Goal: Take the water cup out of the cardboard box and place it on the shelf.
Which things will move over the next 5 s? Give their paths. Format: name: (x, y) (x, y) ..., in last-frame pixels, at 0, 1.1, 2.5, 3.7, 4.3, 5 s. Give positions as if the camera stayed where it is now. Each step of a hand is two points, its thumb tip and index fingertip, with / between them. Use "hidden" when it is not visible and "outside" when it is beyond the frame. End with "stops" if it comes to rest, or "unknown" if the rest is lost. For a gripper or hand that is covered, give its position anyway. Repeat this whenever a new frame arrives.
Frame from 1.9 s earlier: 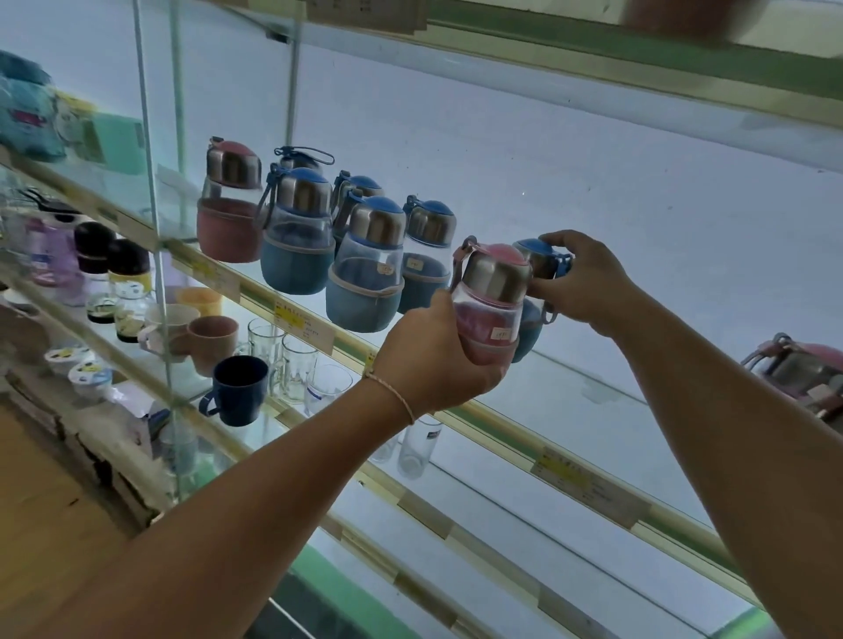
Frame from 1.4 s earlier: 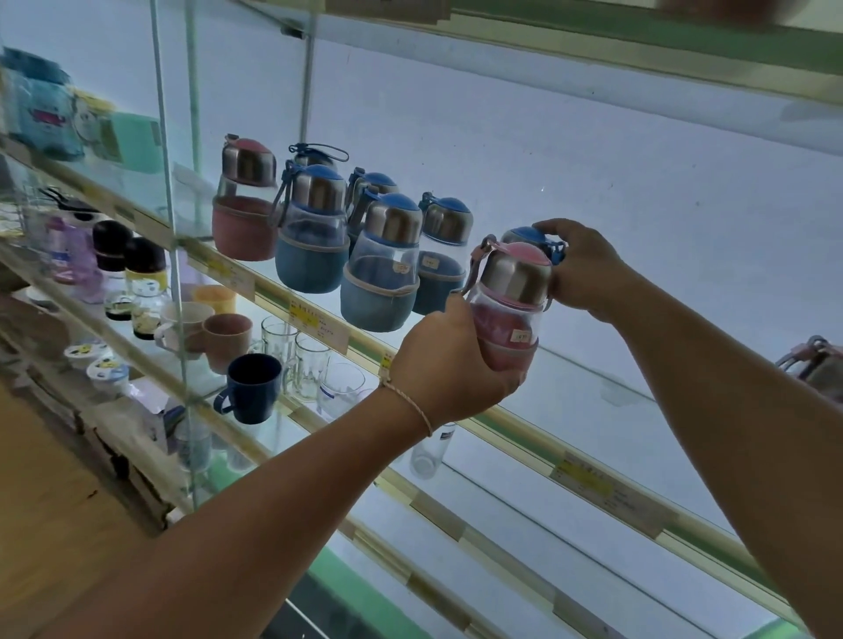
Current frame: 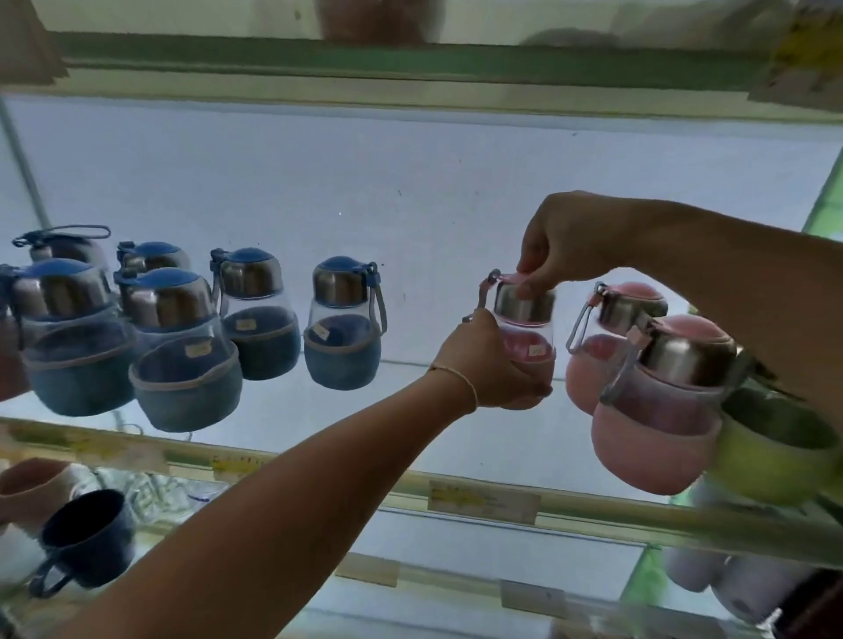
pink-sleeved glass bottle: (523, 340) (530, 343) (540, 355) stops
pink-sleeved glass bottle: (8, 345) (8, 345) (8, 345) (8, 345) outside outside
left hand: (549, 372)/(508, 317) (558, 370)/(509, 319) (462, 332)/(442, 326) outside outside outside
right hand: (509, 292)/(519, 281) (525, 293)/(532, 279) (441, 273)/(445, 238) outside outside outside

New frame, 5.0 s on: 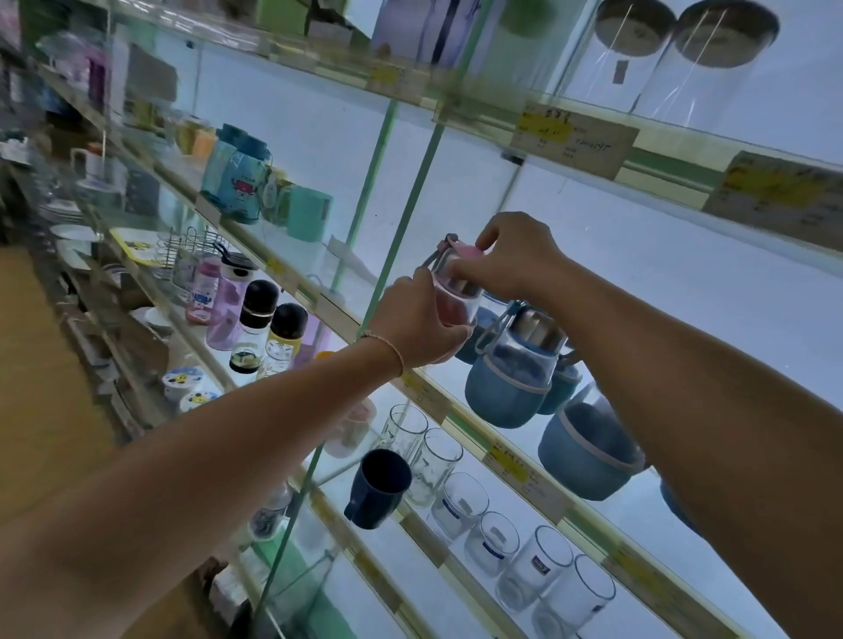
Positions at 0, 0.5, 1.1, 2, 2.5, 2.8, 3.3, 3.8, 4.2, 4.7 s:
pink-sleeved glass bottle: (452, 298) (466, 302) (625, 441) outside outside outside outside outside outside outside
left hand: (475, 325)/(436, 277) (498, 346)/(442, 272) (679, 482)/(588, 357) outside outside outside outside outside outside outside
right hand: (448, 262)/(475, 262) (472, 250)/(497, 256) (653, 364)/(672, 337) outside outside outside outside outside outside outside

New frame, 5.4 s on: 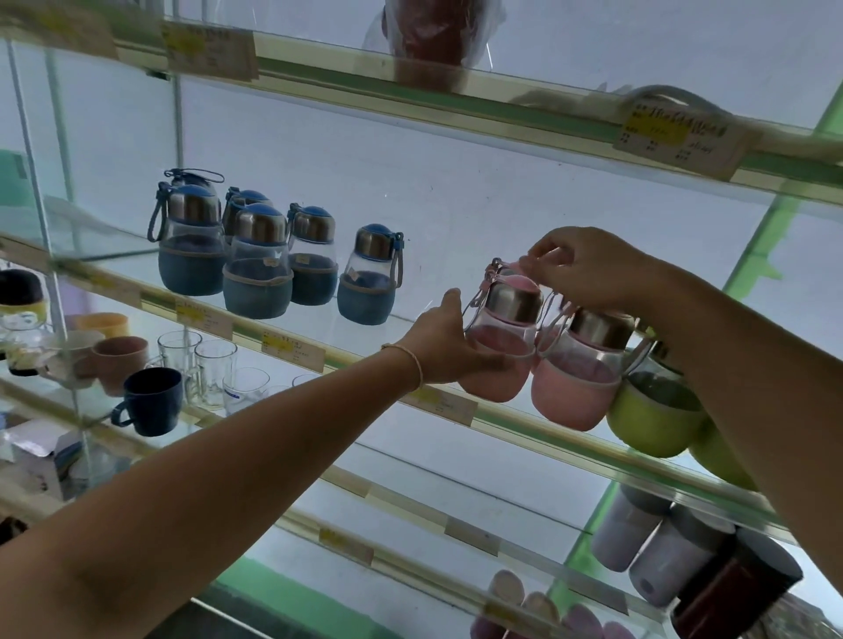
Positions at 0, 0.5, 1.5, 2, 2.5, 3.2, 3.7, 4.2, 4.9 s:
blue-sleeved glass bottle: (369, 275) (369, 275) (369, 275) (368, 273) (383, 279) (391, 288) (400, 292) (407, 296) (436, 300)
left hand: (516, 358)/(464, 292) (479, 300)/(442, 272) (362, 259)/(348, 231) (367, 265)/(361, 244) (389, 276)/(376, 251) (400, 294)/(390, 262) (403, 302)/(397, 285) (401, 323)/(399, 300) (433, 326)/(422, 310)
right hand: (515, 260)/(526, 259) (568, 221)/(560, 236) (356, 220)/(372, 213) (351, 228)/(368, 226) (370, 235)/(382, 229) (369, 230)/(404, 234) (393, 247)/(391, 234) (401, 231)/(411, 223) (430, 256)/(439, 249)

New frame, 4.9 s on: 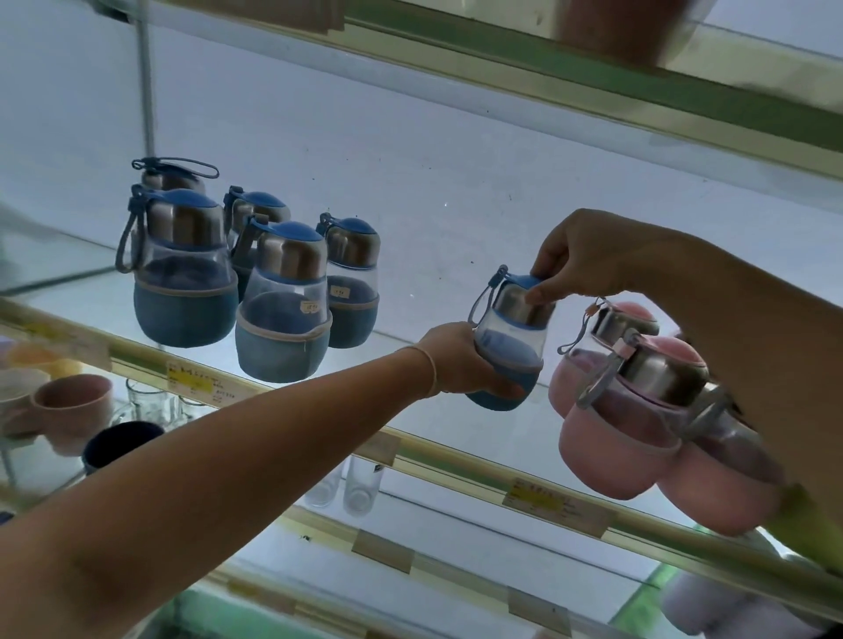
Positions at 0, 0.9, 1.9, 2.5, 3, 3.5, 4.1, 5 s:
blue-sleeved glass bottle: (285, 303) (285, 303) (285, 303) (285, 303) (285, 303) (295, 301) (375, 330) (528, 379)
left hand: (520, 385)/(492, 354) (531, 380)/(504, 344) (535, 383)/(502, 345) (477, 330)/(451, 312) (358, 260)/(346, 247) (307, 322)/(271, 279) (397, 343)/(346, 284) (565, 408)/(500, 343)
right hand: (524, 296)/(530, 285) (536, 297)/(545, 287) (538, 299)/(549, 289) (504, 274)/(516, 246) (344, 253)/(361, 239) (252, 230)/(290, 227) (348, 263)/(378, 258) (523, 323)/(545, 313)

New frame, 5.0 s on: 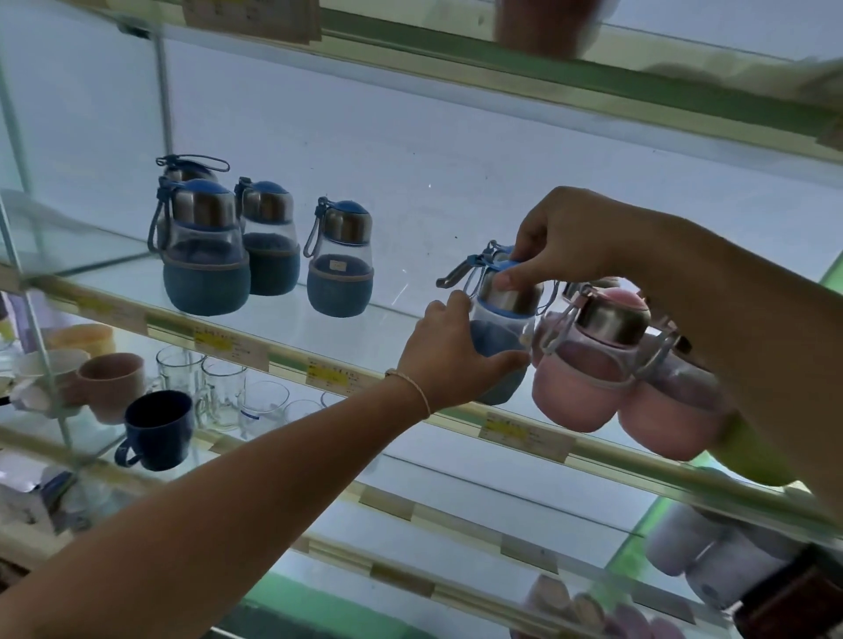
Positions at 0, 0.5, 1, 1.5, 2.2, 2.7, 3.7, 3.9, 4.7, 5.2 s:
blue-sleeved glass bottle: (341, 260) (341, 260) (341, 260) (341, 260) (341, 260) (347, 260) (421, 282) (422, 281) (431, 286) (430, 286)
left hand: (529, 351)/(477, 303) (530, 353)/(476, 300) (529, 356)/(477, 308) (443, 284)/(424, 273) (339, 283)/(322, 243) (354, 276)/(337, 259) (429, 301)/(406, 266) (429, 301)/(406, 266) (437, 303)/(410, 276) (424, 300)/(396, 276)
right hand: (489, 279)/(510, 271) (494, 276)/(513, 267) (495, 280)/(516, 270) (513, 196)/(521, 216) (348, 194)/(366, 194) (334, 210)/(353, 206) (411, 233)/(427, 225) (413, 233)/(431, 225) (423, 235)/(439, 227) (423, 235)/(438, 227)

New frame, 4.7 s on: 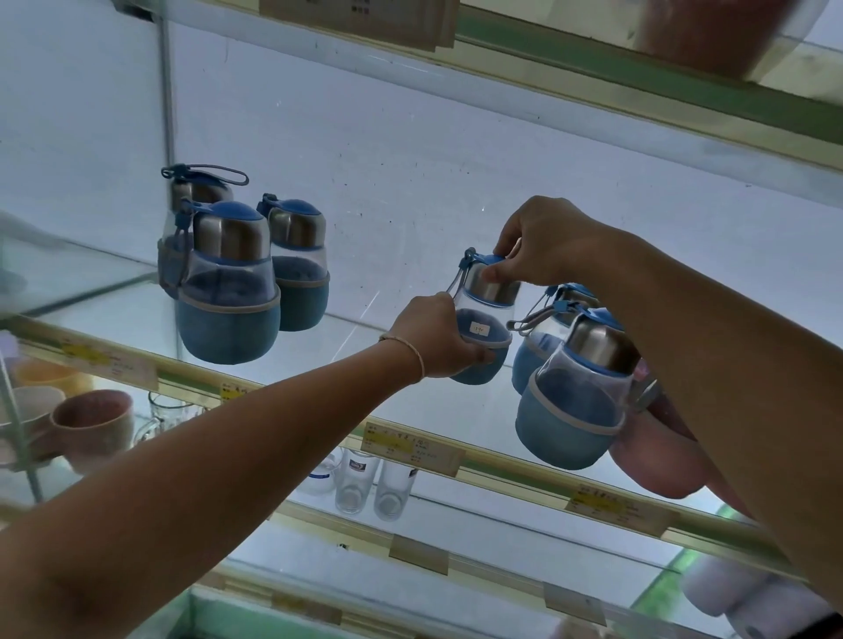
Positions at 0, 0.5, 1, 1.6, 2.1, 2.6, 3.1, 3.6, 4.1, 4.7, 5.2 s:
blue-sleeved glass bottle: (229, 283) (229, 283) (229, 283) (229, 283) (229, 283) (227, 286) (296, 307) (408, 338) (463, 354) (491, 362) (479, 357)
left hand: (496, 344)/(457, 309) (481, 341)/(442, 309) (489, 342)/(447, 296) (400, 297)/(380, 255) (257, 233)/(214, 177) (266, 310)/(234, 277) (327, 332)/(299, 318) (436, 368)/(400, 338) (468, 362)/(440, 343) (512, 389)/(483, 360) (505, 382)/(466, 341)
right hand: (483, 267)/(496, 257) (484, 269)/(496, 257) (484, 270)/(496, 259) (414, 243)/(434, 226) (256, 198)/(277, 186) (209, 229)/(235, 212) (288, 247)/(303, 234) (404, 286)/(420, 266) (467, 284)/(488, 288) (560, 307)/(554, 299) (579, 340)/(555, 321)

